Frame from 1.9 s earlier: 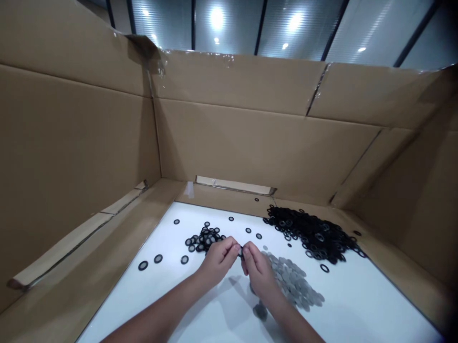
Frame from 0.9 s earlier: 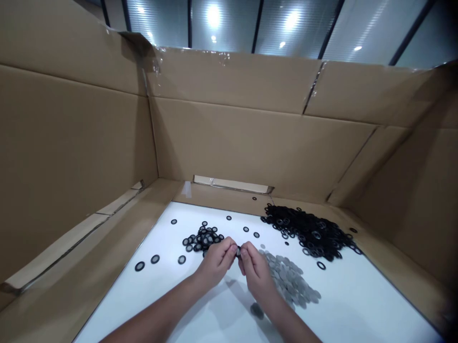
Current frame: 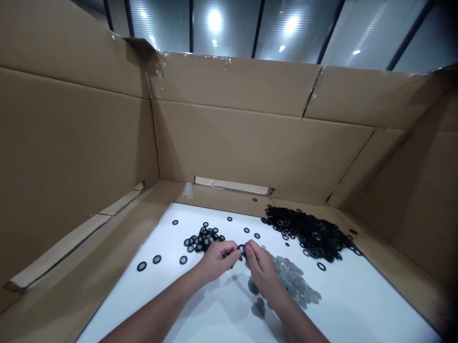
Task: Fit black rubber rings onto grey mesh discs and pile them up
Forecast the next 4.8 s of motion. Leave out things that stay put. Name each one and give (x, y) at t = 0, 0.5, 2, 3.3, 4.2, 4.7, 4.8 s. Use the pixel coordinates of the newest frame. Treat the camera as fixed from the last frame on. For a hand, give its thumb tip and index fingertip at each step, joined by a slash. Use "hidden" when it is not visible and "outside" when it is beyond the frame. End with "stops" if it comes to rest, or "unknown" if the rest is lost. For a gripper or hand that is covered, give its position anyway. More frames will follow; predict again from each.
right hand: (247, 245)/(249, 261) (242, 245)/(245, 260) (245, 245)/(246, 262) (238, 258)/(239, 253) (238, 257)/(236, 250) stops

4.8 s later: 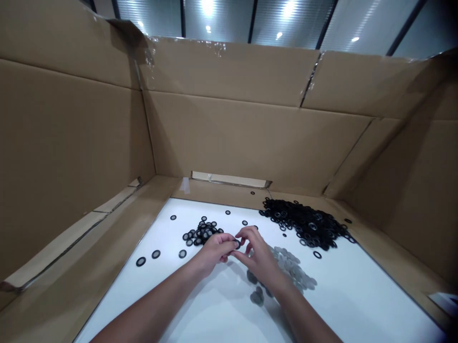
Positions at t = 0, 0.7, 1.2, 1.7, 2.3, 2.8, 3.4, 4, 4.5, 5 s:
black rubber ring with mesh disc: (237, 244) (235, 243) (236, 243) (235, 242) (236, 245) (235, 243) (214, 224) (217, 207) stops
black rubber ring: hidden hidden hidden hidden hidden hidden hidden (300, 234) (283, 230) (234, 242)
left hand: (239, 243)/(234, 248) (238, 242)/(233, 246) (238, 244)/(233, 247) (238, 241)/(231, 245) (240, 244)/(235, 247) (239, 243)/(234, 246) (215, 227)/(218, 223) (217, 228)/(221, 230) (225, 235)/(229, 237) (234, 243)/(238, 249)
right hand: (235, 250)/(235, 240) (235, 248)/(241, 236) (235, 248)/(236, 241) (239, 248)/(233, 241) (235, 249)/(238, 242) (231, 251)/(238, 239) (302, 243)/(301, 241) (303, 239)/(299, 238) (284, 235)/(280, 232) (254, 242)/(252, 241)

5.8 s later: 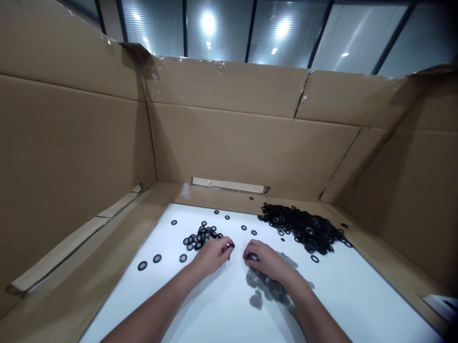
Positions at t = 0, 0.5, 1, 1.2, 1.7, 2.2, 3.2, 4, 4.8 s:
grey mesh disc: hidden (243, 262) (240, 250) (236, 250) (237, 245) stops
left hand: (232, 249)/(234, 252) (231, 250)/(234, 253) (234, 250)/(234, 253) (238, 246)/(235, 253) (241, 246)/(244, 254) (241, 245)/(243, 253) (238, 246)/(236, 253) (239, 247)/(236, 251) (241, 244)/(234, 248)
right hand: (250, 261)/(245, 260) (252, 266)/(242, 264) (246, 251)/(241, 254) (240, 248)/(237, 251) (240, 246)/(241, 247) (241, 244)/(239, 242) (240, 245)/(244, 252) (239, 247)/(243, 255) (241, 242)/(244, 252)

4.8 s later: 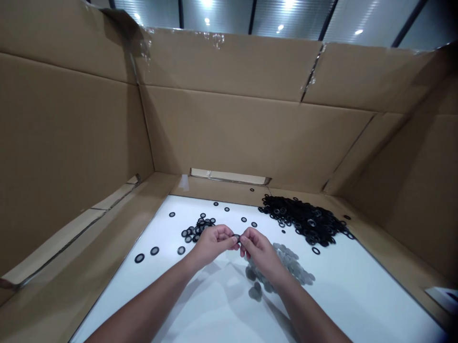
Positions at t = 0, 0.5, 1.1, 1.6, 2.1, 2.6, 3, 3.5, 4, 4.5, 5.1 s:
black rubber ring: (238, 238) (237, 238) (238, 245) (239, 246) (236, 243) (237, 244) (235, 248) (239, 241) stops
grey mesh disc: (238, 239) (237, 238) (238, 245) (239, 246) (236, 243) (237, 244) (235, 248) (239, 241) stops
left hand: (240, 238)/(233, 241) (239, 238)/(235, 241) (239, 243)/(236, 249) (239, 246)/(235, 251) (237, 237)/(235, 246) (238, 242)/(235, 248) (239, 250)/(231, 252) (240, 244)/(237, 245) (244, 249)/(238, 252) (245, 243)/(236, 248) (240, 241)/(238, 245)
right hand: (241, 235)/(243, 245) (240, 234)/(242, 244) (239, 240)/(239, 257) (242, 240)/(244, 258) (237, 241)/(236, 257) (240, 238)/(245, 257) (238, 242)/(244, 261) (244, 236)/(247, 254) (241, 241)/(248, 257) (242, 236)/(244, 255) (245, 237)/(245, 254)

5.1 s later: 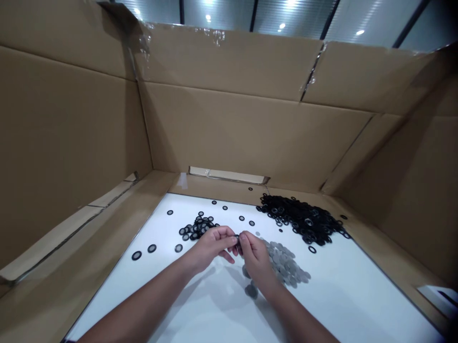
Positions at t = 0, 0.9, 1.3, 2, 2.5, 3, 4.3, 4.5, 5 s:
left hand: (237, 239)/(235, 243) (240, 243)/(234, 249) (239, 244)/(231, 249) (237, 236)/(234, 238) (235, 237)/(232, 240) (234, 239)/(231, 243) (233, 231)/(235, 232) (234, 235)/(236, 239) (235, 236)/(235, 232)
right hand: (242, 235)/(242, 252) (239, 238)/(245, 254) (238, 239)/(245, 254) (241, 232)/(241, 242) (242, 231)/(240, 241) (242, 231)/(240, 240) (241, 239)/(237, 238) (243, 242)/(235, 238) (238, 236)/(238, 248)

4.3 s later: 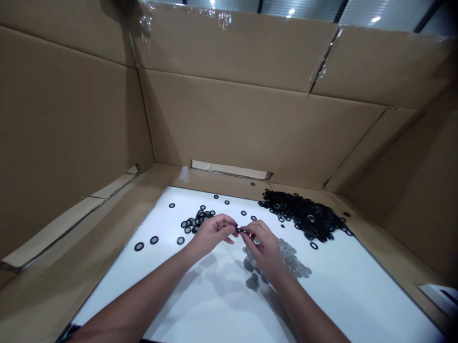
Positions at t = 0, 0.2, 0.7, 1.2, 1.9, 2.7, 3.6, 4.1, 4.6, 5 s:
left hand: (236, 226)/(237, 226) (237, 230)/(239, 233) (238, 230)/(238, 226) (238, 234)/(235, 236) (240, 235)/(236, 240) (238, 230)/(234, 237) (237, 226)/(233, 235) (234, 224)/(226, 239) (235, 224)/(230, 243) (233, 223)/(232, 240)
right hand: (244, 234)/(240, 232) (246, 237)/(238, 232) (241, 231)/(240, 243) (240, 231)/(244, 245) (243, 231)/(247, 244) (241, 229)/(243, 242) (241, 227)/(242, 241) (236, 226)/(235, 242) stops

